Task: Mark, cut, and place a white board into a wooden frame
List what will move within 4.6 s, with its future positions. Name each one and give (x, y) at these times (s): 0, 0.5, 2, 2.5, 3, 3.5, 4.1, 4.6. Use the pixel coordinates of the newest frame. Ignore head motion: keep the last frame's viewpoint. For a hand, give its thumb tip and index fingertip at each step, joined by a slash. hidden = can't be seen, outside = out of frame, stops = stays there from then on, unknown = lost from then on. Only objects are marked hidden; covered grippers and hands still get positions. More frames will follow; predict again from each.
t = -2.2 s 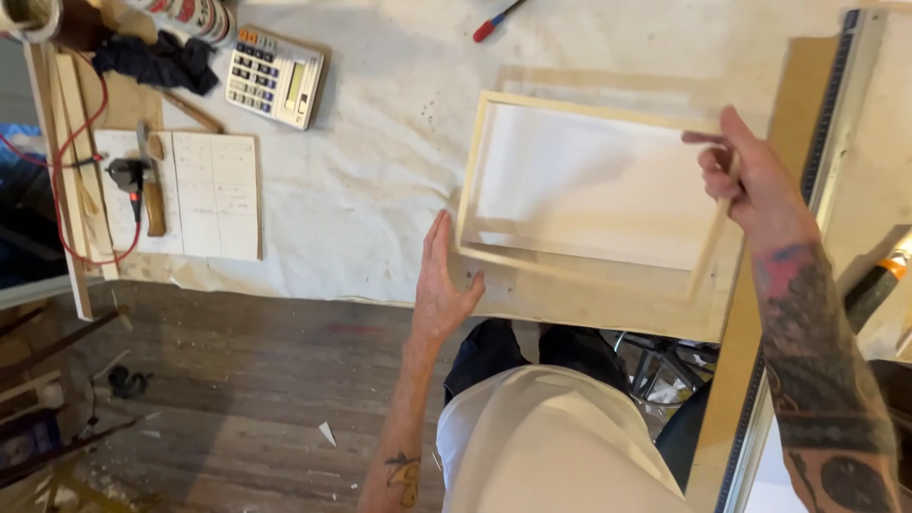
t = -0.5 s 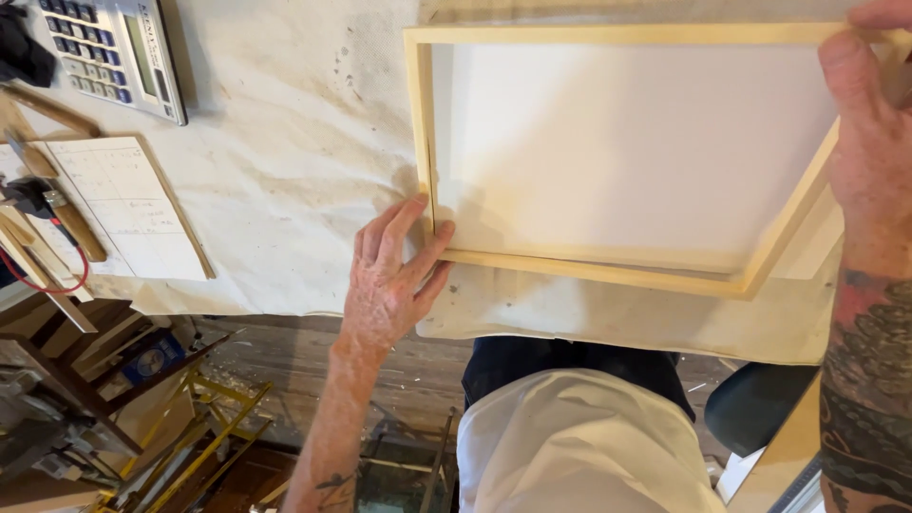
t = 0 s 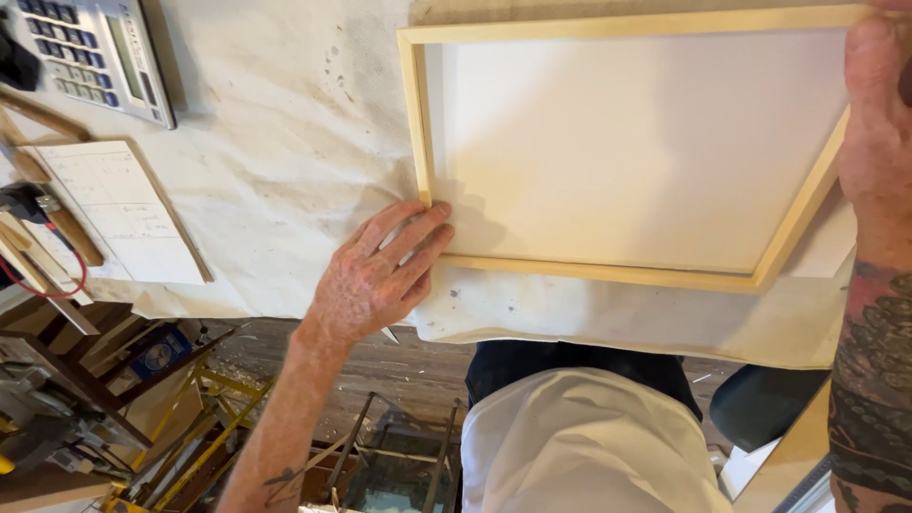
light wooden frame: (620, 154) (619, 148) (624, 154) (611, 147) (609, 145) (614, 142) (614, 156) (744, 184)
left hand: (427, 253)/(447, 229) (433, 258)/(445, 232) (428, 253)/(444, 230) (428, 255)/(454, 221) (430, 252)/(454, 223) (510, 188)/(427, 128) (446, 187)/(404, 144) (535, 208)/(523, 163)

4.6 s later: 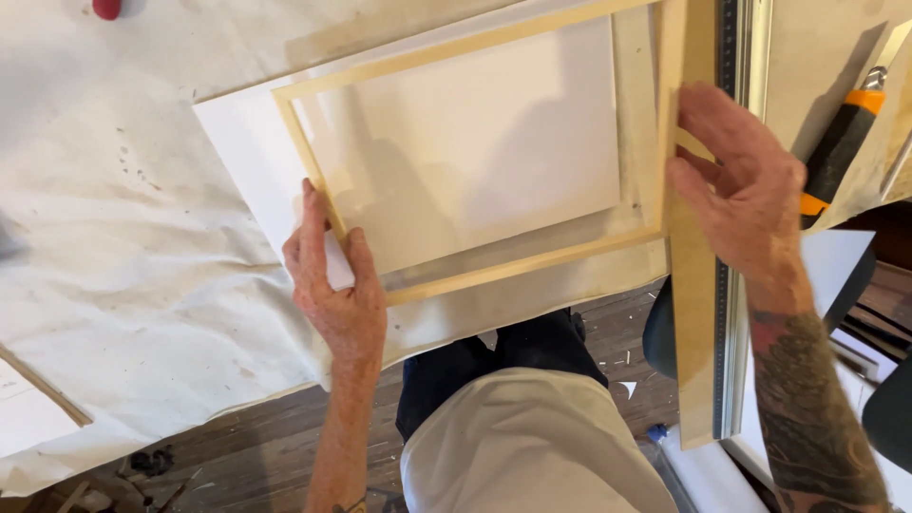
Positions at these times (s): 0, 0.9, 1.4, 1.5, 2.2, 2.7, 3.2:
light wooden frame: (492, 154) (457, 141) (465, 134) (467, 136) (462, 141) stops
left hand: (349, 230)/(314, 195) (322, 221)/(286, 184) (409, 293)/(290, 188) (401, 287)/(296, 189) (401, 280)/(307, 192) (400, 292)/(306, 198) (393, 287)/(343, 207)
right hand: (676, 162)/(700, 84) (625, 134)/(636, 71) (624, 139)/(625, 81) (623, 137)/(627, 85) (622, 131)/(624, 32) (614, 135)/(620, 42) (612, 145)/(610, 43)

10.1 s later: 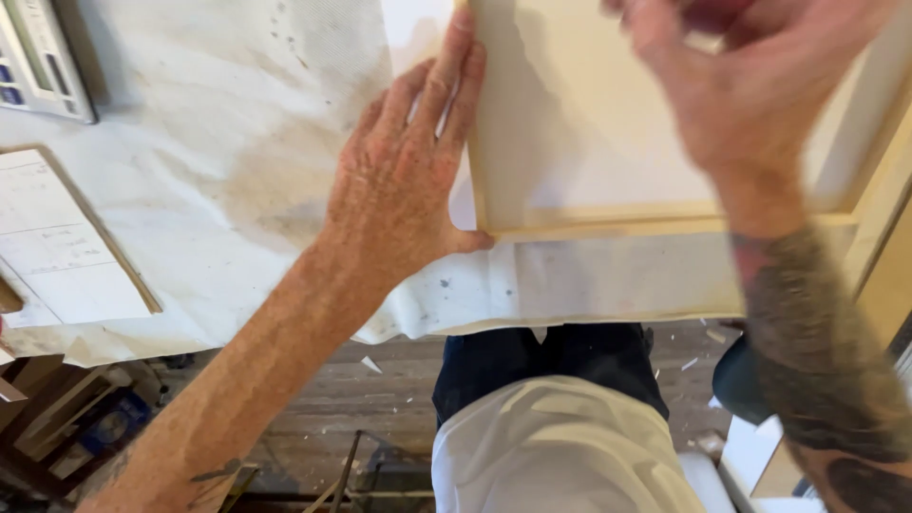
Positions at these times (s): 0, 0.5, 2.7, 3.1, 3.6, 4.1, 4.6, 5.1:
light wooden frame: (677, 86) (691, 105) (694, 112) (685, 96) (668, 102) (667, 100) (674, 94) (675, 94)
red and blue marking pen: outside (534, 54) hidden outside outside outside outside outside
left hand: (494, 242)/(474, 53) (492, 248)/(488, 55) (493, 253)/(487, 66) (497, 256)/(488, 62) (491, 253)/(488, 71) (486, 261)/(487, 74) (490, 260)/(493, 68) (489, 264)/(494, 69)
right hand: (600, 6)/(600, 29) (542, 27)/(544, 32) unknown

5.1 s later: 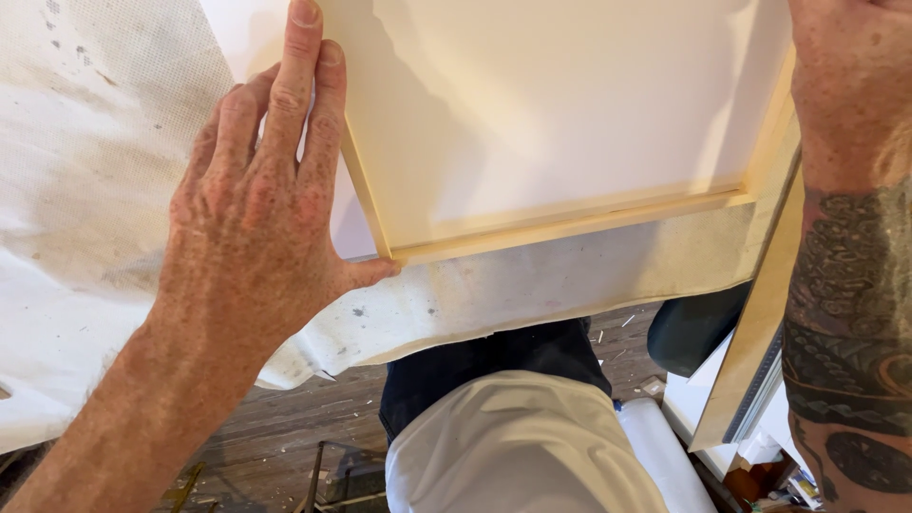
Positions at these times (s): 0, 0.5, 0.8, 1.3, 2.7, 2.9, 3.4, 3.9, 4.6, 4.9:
light wooden frame: (551, 67) (554, 64) (560, 64) (556, 76) (558, 74) (562, 77) (553, 89) (118, 264) (78, 290) (78, 290)
red and blue marking pen: (845, 9) (845, 3) (570, 180) (430, 231) (392, 227) (423, 219) (787, 111) (257, 133) outside outside
left hand: (384, 281)/(328, 54) (384, 275)/(326, 50) (387, 258)/(324, 39) (386, 275)/(318, 43) (392, 272)/(323, 48) (388, 276)/(319, 51) (402, 288)/(314, 88) (138, 422)/(16, 411) (229, 412)/(167, 377) (402, 366)/(420, 299)
right hand: outside/(847, 66) outside/(827, 38) (544, 185)/(524, 174) (426, 233)/(416, 217) (403, 223)/(420, 206) (418, 217)/(407, 200) (740, 98)/(773, 85) (198, 177)/(183, 137) outside (733, 103)/(774, 25)

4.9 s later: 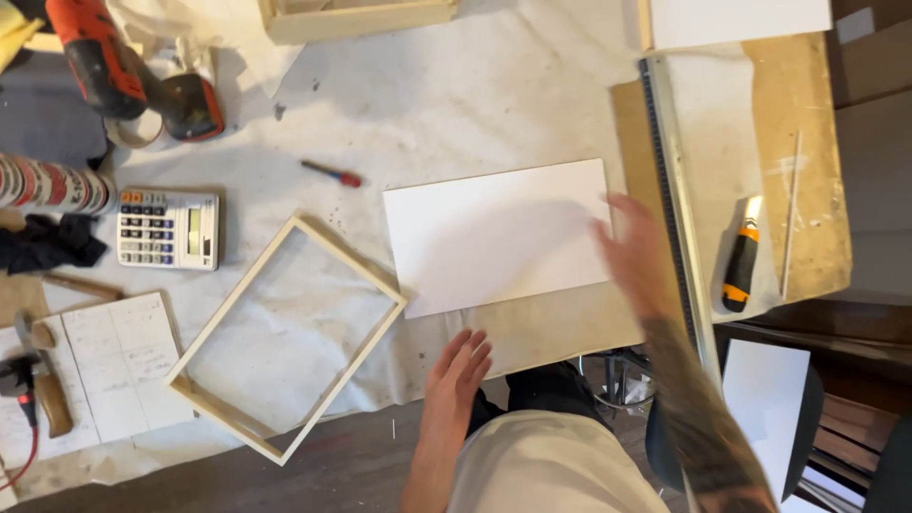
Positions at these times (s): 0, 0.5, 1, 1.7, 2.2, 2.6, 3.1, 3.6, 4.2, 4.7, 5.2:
white rectangular board: (502, 237) (507, 230) (566, 272) (556, 259) (585, 239) (619, 230) (624, 226) stops
long metal ruler: (681, 242) (681, 242) (681, 242) (678, 284) (707, 250) (670, 236) (636, 244) stops
left hand: (465, 347)/(470, 330) (515, 303)/(498, 297) (536, 292)/(520, 279) (554, 221)/(550, 204) (586, 201)/(588, 184) (611, 197)/(626, 163) (641, 248)/(636, 195) (671, 273)/(670, 200) (683, 287)/(667, 199) stops
right hand: (595, 221)/(603, 198) (573, 183)/(569, 146) (672, 329)/(673, 314) (720, 352)/(719, 348) (773, 382)/(774, 365) (703, 393)/(734, 364) (672, 370)/(704, 347) (666, 367)/(698, 341) stops

